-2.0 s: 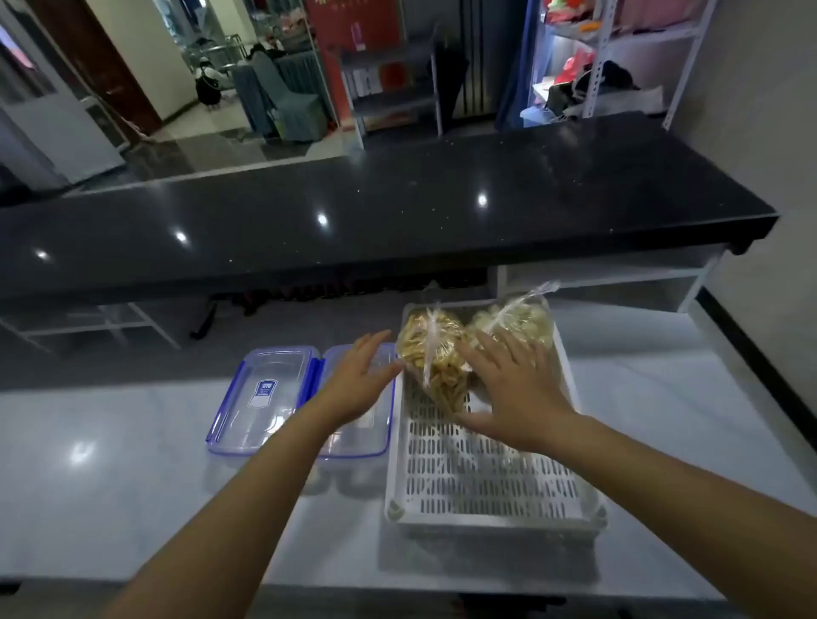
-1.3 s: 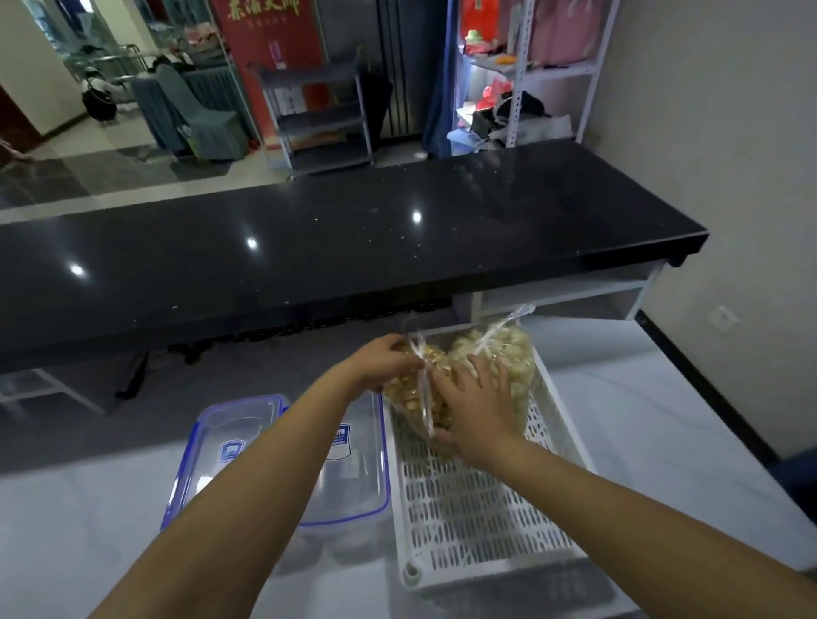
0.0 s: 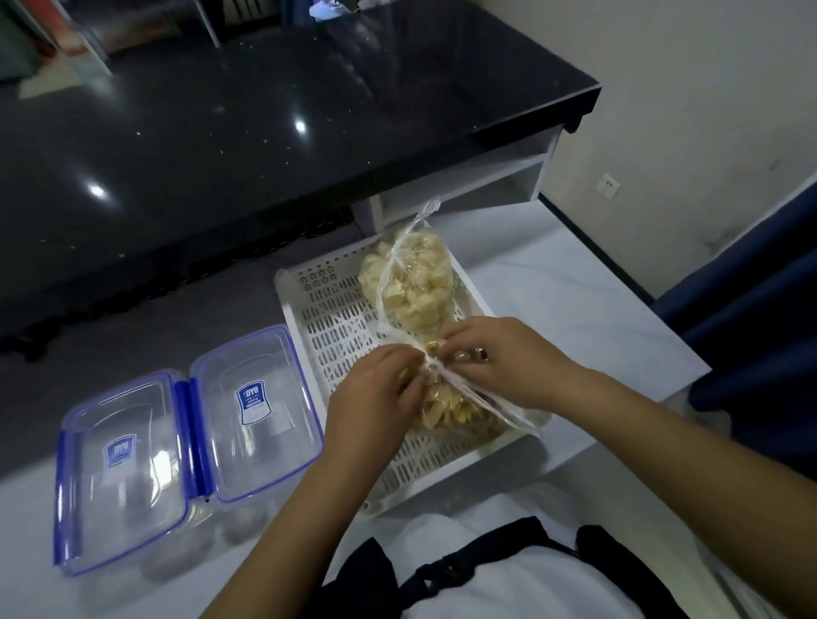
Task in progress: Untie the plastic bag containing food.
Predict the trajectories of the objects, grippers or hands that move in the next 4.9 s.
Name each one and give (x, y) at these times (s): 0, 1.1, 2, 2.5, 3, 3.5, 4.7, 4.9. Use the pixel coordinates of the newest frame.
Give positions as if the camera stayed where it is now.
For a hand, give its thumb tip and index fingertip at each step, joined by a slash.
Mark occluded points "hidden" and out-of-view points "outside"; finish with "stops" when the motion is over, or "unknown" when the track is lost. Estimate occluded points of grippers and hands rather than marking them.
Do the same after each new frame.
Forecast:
plastic bag of yellow food sticks: (452, 398) (442, 398) (441, 399) (434, 393) (435, 384) (431, 399) (449, 419) (450, 416)
left hand: (424, 377)/(424, 358) (412, 370)/(415, 369) (402, 371)/(400, 369) (362, 353)/(355, 338) (330, 302)/(337, 239) (302, 320)/(356, 239) (294, 453)/(333, 324) (302, 420)/(321, 325)
right hand: (448, 365)/(434, 355) (452, 369)/(454, 373) (457, 380)/(461, 381) (505, 384)/(531, 390) (559, 284)/(534, 300) (553, 228)/(492, 240) (625, 222)/(509, 260) (628, 217)/(513, 249)

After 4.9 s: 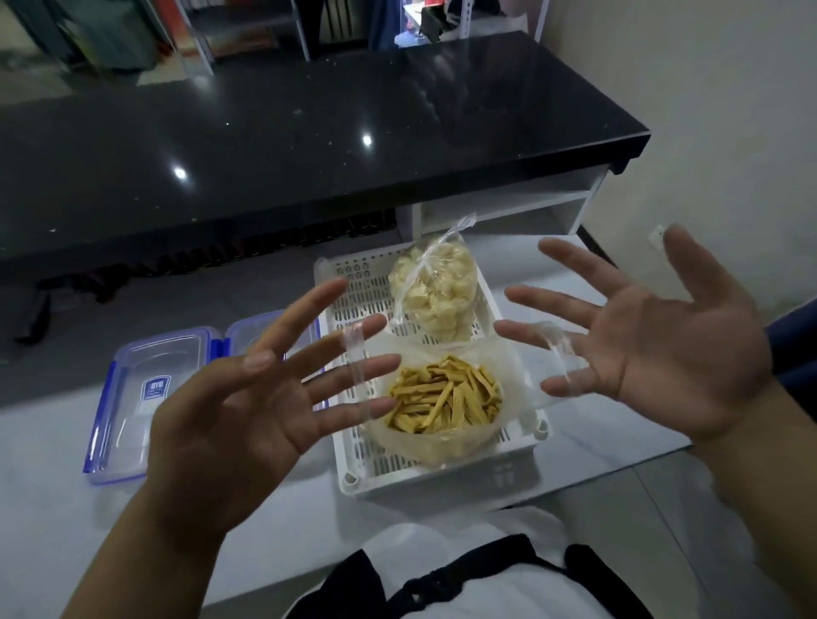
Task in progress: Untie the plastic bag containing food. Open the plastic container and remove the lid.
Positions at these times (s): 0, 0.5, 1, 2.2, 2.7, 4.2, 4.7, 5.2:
plastic bag of pale food chunks: (434, 286) (434, 286) (433, 284) (413, 326) (411, 331) (415, 290) (417, 298) (400, 311)
left hand: (310, 360)/(342, 295) (364, 289)/(370, 227) (420, 277)/(421, 241) (382, 304)/(380, 308) (397, 309)/(396, 300) (293, 120)/(331, 107) (337, 194)/(347, 181) (327, 394)/(286, 348)
right hand: (629, 241)/(524, 259) (495, 270)/(494, 246) (431, 287)/(433, 256) (442, 297)/(439, 298) (402, 318)/(411, 312) (535, 54)/(479, 88) (502, 136)/(476, 163) (356, 347)/(332, 273)

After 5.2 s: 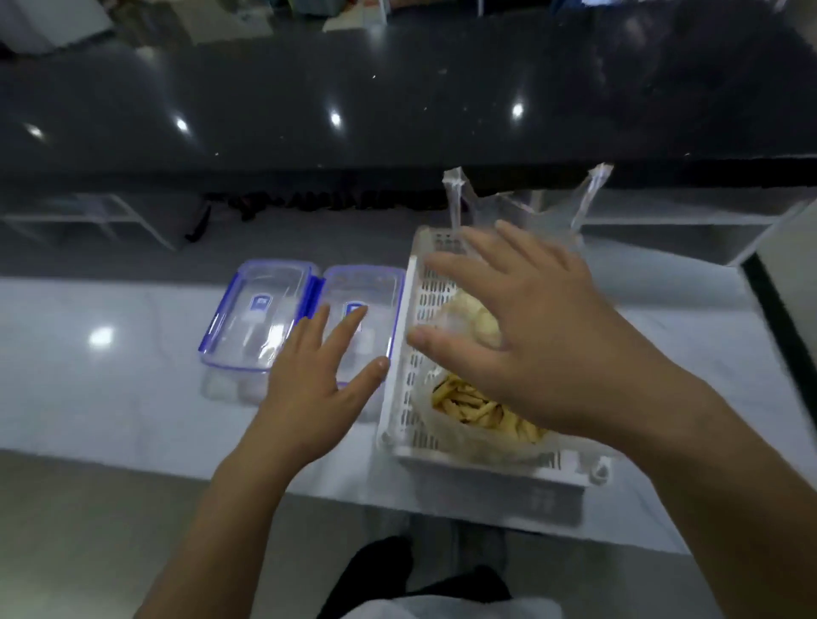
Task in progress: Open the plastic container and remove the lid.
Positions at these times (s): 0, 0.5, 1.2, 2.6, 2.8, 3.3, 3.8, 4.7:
clear container with blue clips: (260, 328) (260, 328) (260, 328) (137, 360) (120, 363) (138, 378) (155, 376) (152, 368)
clear lid with blue rim: (259, 310) (259, 310) (259, 310) (137, 347) (119, 349) (140, 365) (157, 365) (60, 327)
left hand: (381, 359)/(361, 304) (202, 520)/(196, 442) (140, 477)/(131, 413) (98, 352)/(108, 318) (86, 359)/(103, 322) (82, 361)/(105, 329) (87, 366)/(110, 335) outside/(28, 295)
right hand: (405, 327)/(413, 246) (101, 580)/(152, 449) (215, 470)/(250, 404) (105, 401)/(137, 344) (76, 384)/(109, 323) (144, 379)/(165, 359) (175, 380)/(182, 360) (61, 289)/(84, 290)

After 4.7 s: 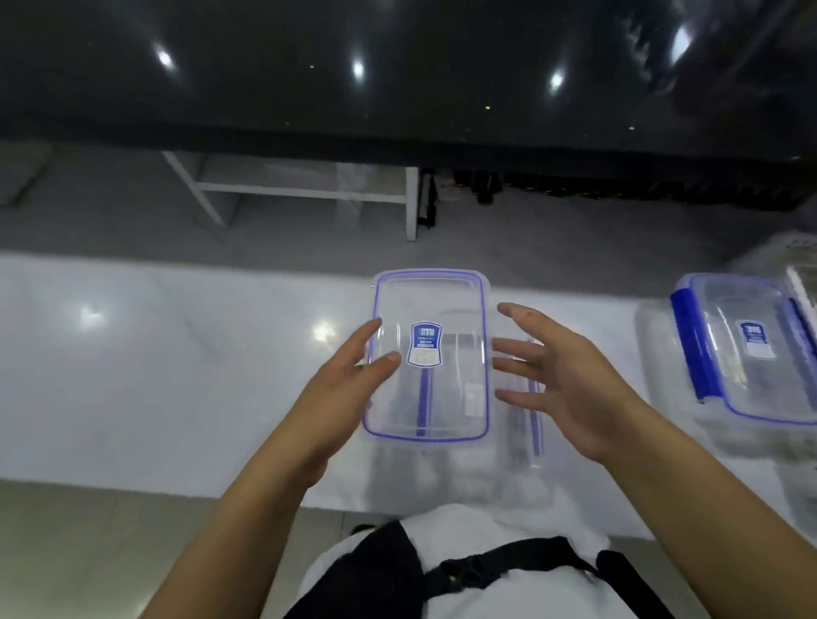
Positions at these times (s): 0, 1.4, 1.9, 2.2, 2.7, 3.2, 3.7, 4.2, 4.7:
clear lid with blue rim: (428, 354) (245, 376) stops
clear container with blue clips: (747, 360) (747, 360) (731, 360) (696, 401) (640, 464) (627, 455) (626, 434) stops
clear lid with blue rim: (756, 345) (756, 345) (760, 346) (733, 391) (680, 463) (671, 458) (749, 486) (732, 446) (514, 415)
left hand: (388, 343)/(378, 311) (595, 418)/(598, 345) (731, 363)/(701, 311) (691, 410)/(648, 360) (639, 496)/(617, 459) (620, 500)/(603, 464) (701, 501)/(678, 474) (707, 439)/(662, 411) (475, 412)/(464, 382)
right hand: (507, 313)/(490, 308) (700, 427)/(737, 380) (763, 434)/(753, 373) (777, 508)/(733, 438) (734, 450)/(710, 409) (734, 445)/(711, 419) (802, 422)/(762, 410) (812, 397)/(764, 386) (584, 356)/(551, 340)

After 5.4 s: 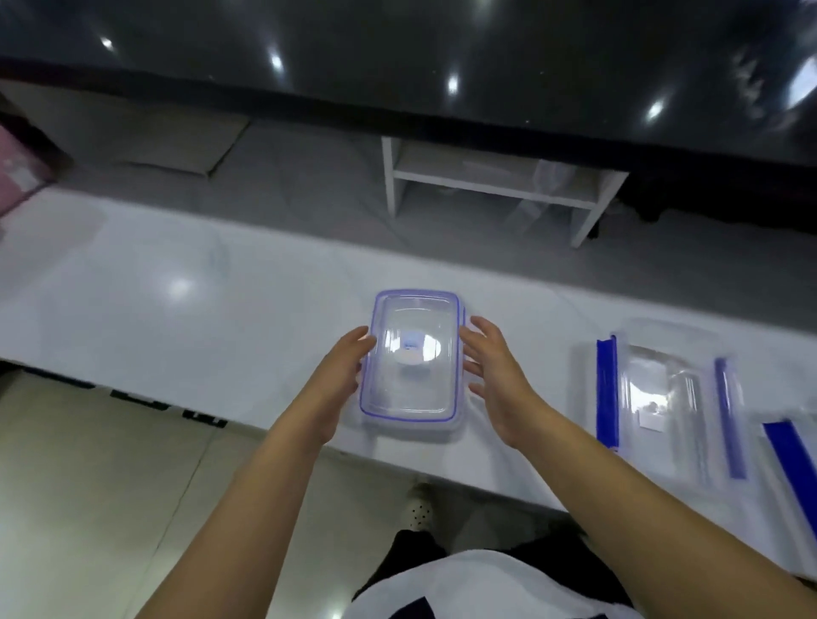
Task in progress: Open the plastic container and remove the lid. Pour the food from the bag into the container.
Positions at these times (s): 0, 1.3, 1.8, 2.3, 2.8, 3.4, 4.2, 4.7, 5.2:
clear lid with blue rim: (414, 355) outside stops
left hand: (379, 337)/(390, 328) (754, 462)/(703, 369) (786, 454)/(708, 368) outside outside outside outside outside outside
right hand: (457, 329)/(461, 318) outside outside outside outside outside outside outside outside

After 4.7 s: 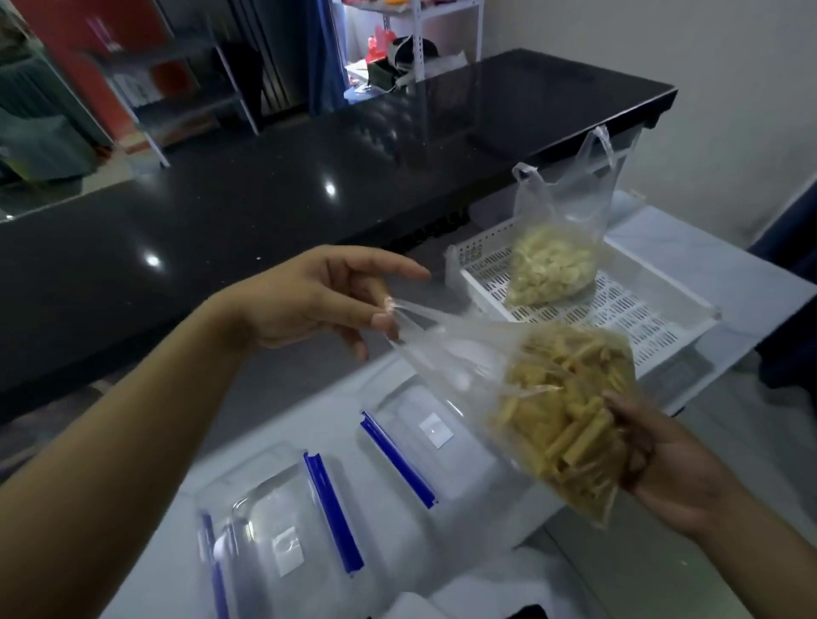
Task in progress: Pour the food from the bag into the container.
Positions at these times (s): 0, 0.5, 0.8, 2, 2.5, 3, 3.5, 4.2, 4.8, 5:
plastic bag of yellow food sticks: (559, 406) (557, 393) (477, 386) (437, 435) (432, 433) (432, 426) (424, 421) (419, 408) (417, 396) (413, 390)
clear container with blue clips: (434, 428) (434, 428) (434, 428) (434, 428) (434, 428) (434, 428) (441, 451) (447, 440) stops
left hand: (384, 316)/(420, 274) (388, 376)/(390, 369) (388, 386)/(395, 373) (365, 447)/(369, 423) (341, 421)/(347, 413) (363, 399)/(330, 359) (396, 424)/(362, 401) (377, 416)/(378, 417) (371, 428)/(360, 415) (362, 429)/(362, 423)
right hand: (604, 400)/(566, 377) (563, 403)/(583, 348) (473, 388)/(487, 321) (512, 416)/(510, 413) (510, 382)/(503, 381) (496, 399)/(505, 334) (514, 391)/(506, 370) (473, 340)/(470, 347) (483, 380)/(482, 368) (484, 367)/(484, 357)

